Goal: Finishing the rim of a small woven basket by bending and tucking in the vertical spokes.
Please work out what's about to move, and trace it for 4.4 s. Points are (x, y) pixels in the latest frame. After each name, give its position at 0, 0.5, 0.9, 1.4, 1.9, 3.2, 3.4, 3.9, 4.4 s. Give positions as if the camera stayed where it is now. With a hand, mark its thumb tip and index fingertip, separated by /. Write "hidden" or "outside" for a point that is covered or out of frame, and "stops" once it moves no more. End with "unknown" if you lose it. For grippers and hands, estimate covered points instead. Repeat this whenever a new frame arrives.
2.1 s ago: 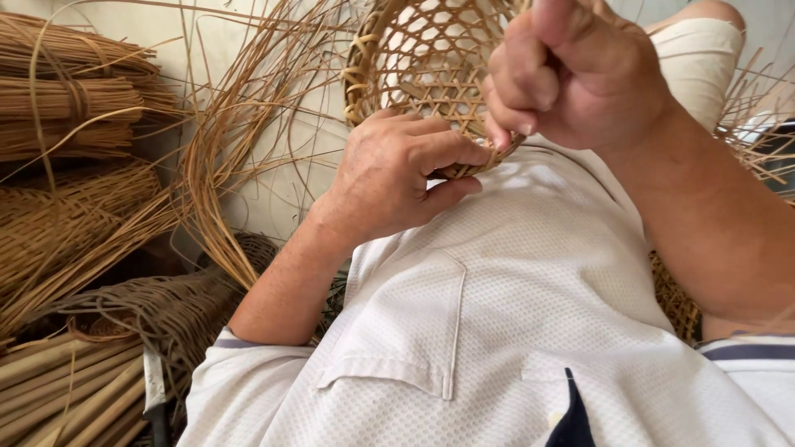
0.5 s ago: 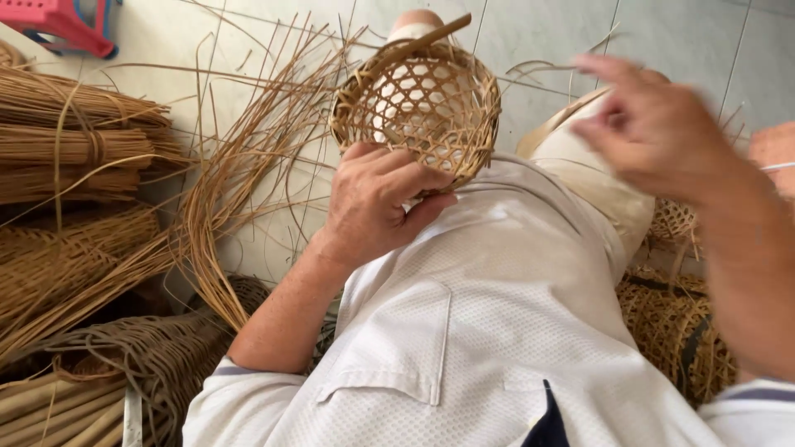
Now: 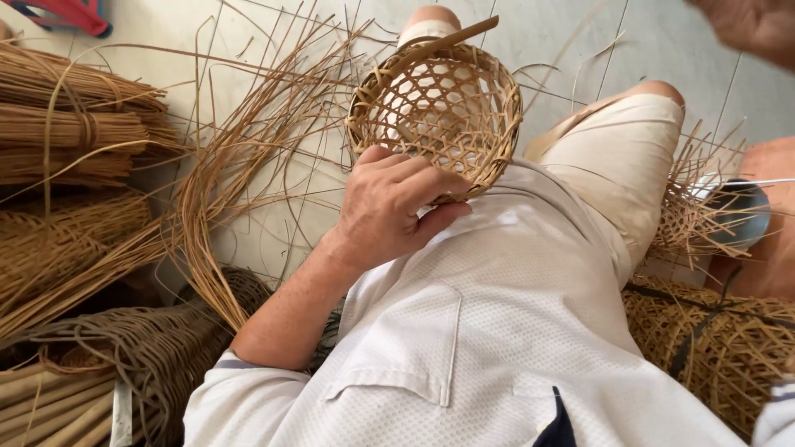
long thin rattan binding strip: hidden hidden (560, 188) (470, 78) (436, 98) (381, 117) (383, 119) (411, 123) (409, 133)
left hand: (475, 207)/(464, 187) (478, 204)/(460, 193) (463, 194)/(441, 188) (469, 204)/(444, 193) (469, 207)/(450, 191) (468, 197)/(446, 178) (471, 197)/(447, 182) (472, 198)/(448, 190) (468, 202)/(441, 191)

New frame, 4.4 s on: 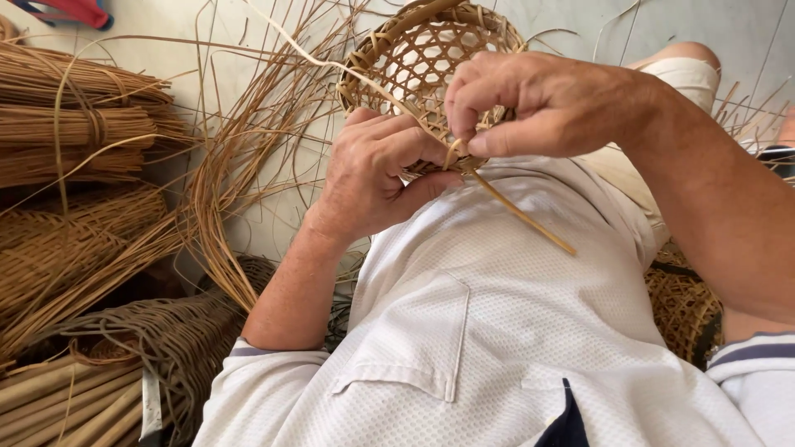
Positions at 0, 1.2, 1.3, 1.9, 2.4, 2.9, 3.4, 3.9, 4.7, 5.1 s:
small open-weave basket: (431, 82) (425, 83) (425, 83) (416, 86) (425, 80) (419, 85) (421, 82) (414, 79) (429, 91) (428, 93)
long thin rattan binding strip: (404, 109) (516, 160) (541, 153) (601, 170) (644, 182) (627, 185) (606, 188) (578, 193) (602, 139) (600, 94)
left hand: (470, 180)/(441, 170) (469, 170)/(450, 133) (470, 169)/(449, 134) (464, 165)/(446, 142) (475, 170)/(459, 154) (457, 168)/(442, 147) (462, 164)/(448, 140) (446, 151)/(432, 124) (469, 184)/(459, 165) (460, 171)/(455, 134)
right hand: (484, 154)/(475, 153) (544, 180)/(535, 185) (574, 167)/(563, 164) unknown

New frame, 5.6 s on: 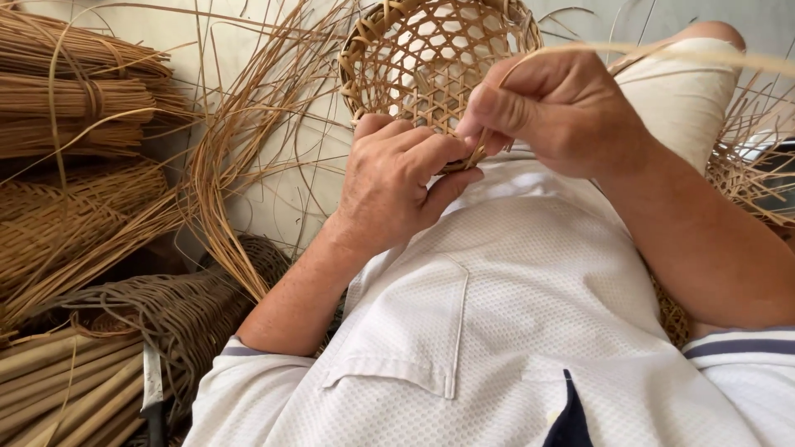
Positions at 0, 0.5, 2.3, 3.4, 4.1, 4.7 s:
small open-weave basket: (440, 77) (436, 85) (448, 72) (465, 83) (479, 91) (472, 93)
long thin rattan binding strip: (590, 47) (556, 138) (522, 56) (608, 126) (577, 159) (587, 184)
left hand: (485, 170)/(462, 160) (468, 181)/(449, 169) (471, 172)/(453, 170) (478, 187)/(459, 180) (480, 198)/(461, 193) (476, 196)/(463, 187)
right hand: (478, 106)/(470, 123) (463, 99)/(515, 129) outside (667, 117)/(680, 114) (597, 174)/(586, 160) (607, 219)/(603, 218)

